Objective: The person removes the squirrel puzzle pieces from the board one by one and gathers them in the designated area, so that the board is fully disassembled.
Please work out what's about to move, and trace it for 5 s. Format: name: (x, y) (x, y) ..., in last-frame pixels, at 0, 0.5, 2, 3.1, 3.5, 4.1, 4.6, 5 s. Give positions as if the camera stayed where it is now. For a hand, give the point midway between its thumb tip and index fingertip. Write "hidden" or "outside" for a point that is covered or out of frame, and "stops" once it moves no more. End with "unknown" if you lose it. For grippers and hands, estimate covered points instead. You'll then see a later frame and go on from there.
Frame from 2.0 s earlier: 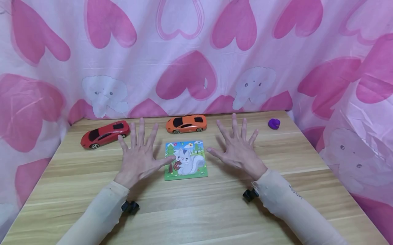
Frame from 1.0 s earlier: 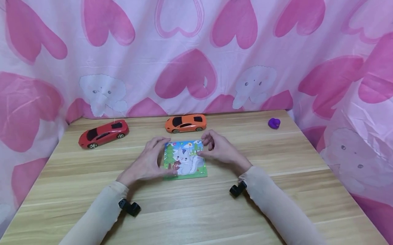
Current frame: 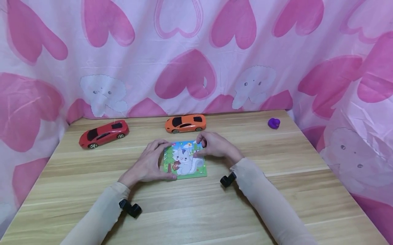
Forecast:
blue and green corner puzzle piece: (195, 147) (195, 147) (194, 146) (195, 146) (195, 146) (203, 135) (227, 126) (243, 126)
right hand: (196, 151) (196, 151) (196, 150) (197, 148) (197, 148) (207, 136) (230, 127) (247, 126)

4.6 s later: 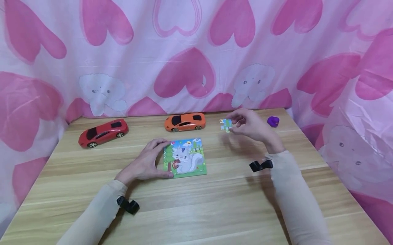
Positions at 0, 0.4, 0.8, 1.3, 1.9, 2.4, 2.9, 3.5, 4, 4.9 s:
blue and green corner puzzle piece: (226, 125) (242, 125) (246, 125) (245, 134) (245, 138) stops
right hand: (229, 125) (246, 124) (251, 125) (248, 135) (248, 139) (249, 141) (248, 135) (232, 116) (205, 133) (194, 155)

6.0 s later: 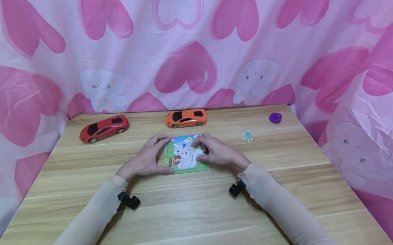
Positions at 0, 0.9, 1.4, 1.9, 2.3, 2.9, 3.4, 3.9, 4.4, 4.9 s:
white and green edge puzzle piece: (197, 151) (197, 150) (196, 149) (196, 148) (195, 146) (211, 134) (237, 126) (250, 134) (252, 147) (252, 153)
right hand: (194, 153) (195, 152) (195, 151) (194, 150) (195, 147) (212, 134) (237, 125) (252, 133) (254, 148) (254, 154)

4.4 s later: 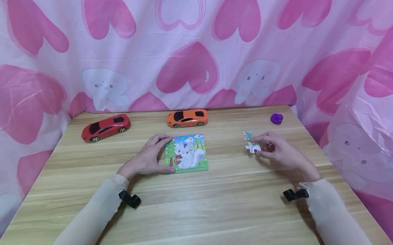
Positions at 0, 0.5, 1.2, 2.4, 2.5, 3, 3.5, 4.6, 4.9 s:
right hand: (255, 149) (255, 154) (255, 155) (256, 142) (256, 138) (245, 125) (221, 126) (197, 156) (197, 159)

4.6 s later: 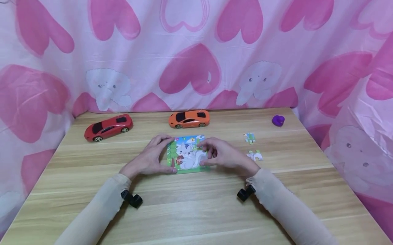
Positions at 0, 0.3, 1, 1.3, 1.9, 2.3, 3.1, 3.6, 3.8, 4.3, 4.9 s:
green and white corner puzzle piece: (201, 162) (201, 162) (201, 161) (200, 161) (201, 160) (201, 159) (202, 156) (220, 140) (231, 137) (250, 138) (266, 148)
right hand: (199, 156) (199, 160) (200, 162) (200, 162) (199, 162) (200, 161) (203, 156) (221, 141) (232, 137) (253, 139) (267, 150)

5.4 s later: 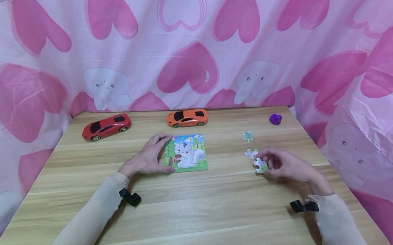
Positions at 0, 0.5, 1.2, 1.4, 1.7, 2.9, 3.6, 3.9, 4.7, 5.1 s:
right hand: (263, 168) (263, 171) (263, 172) (263, 170) (262, 166) (215, 121) (190, 129) (187, 137) (185, 144) (184, 145)

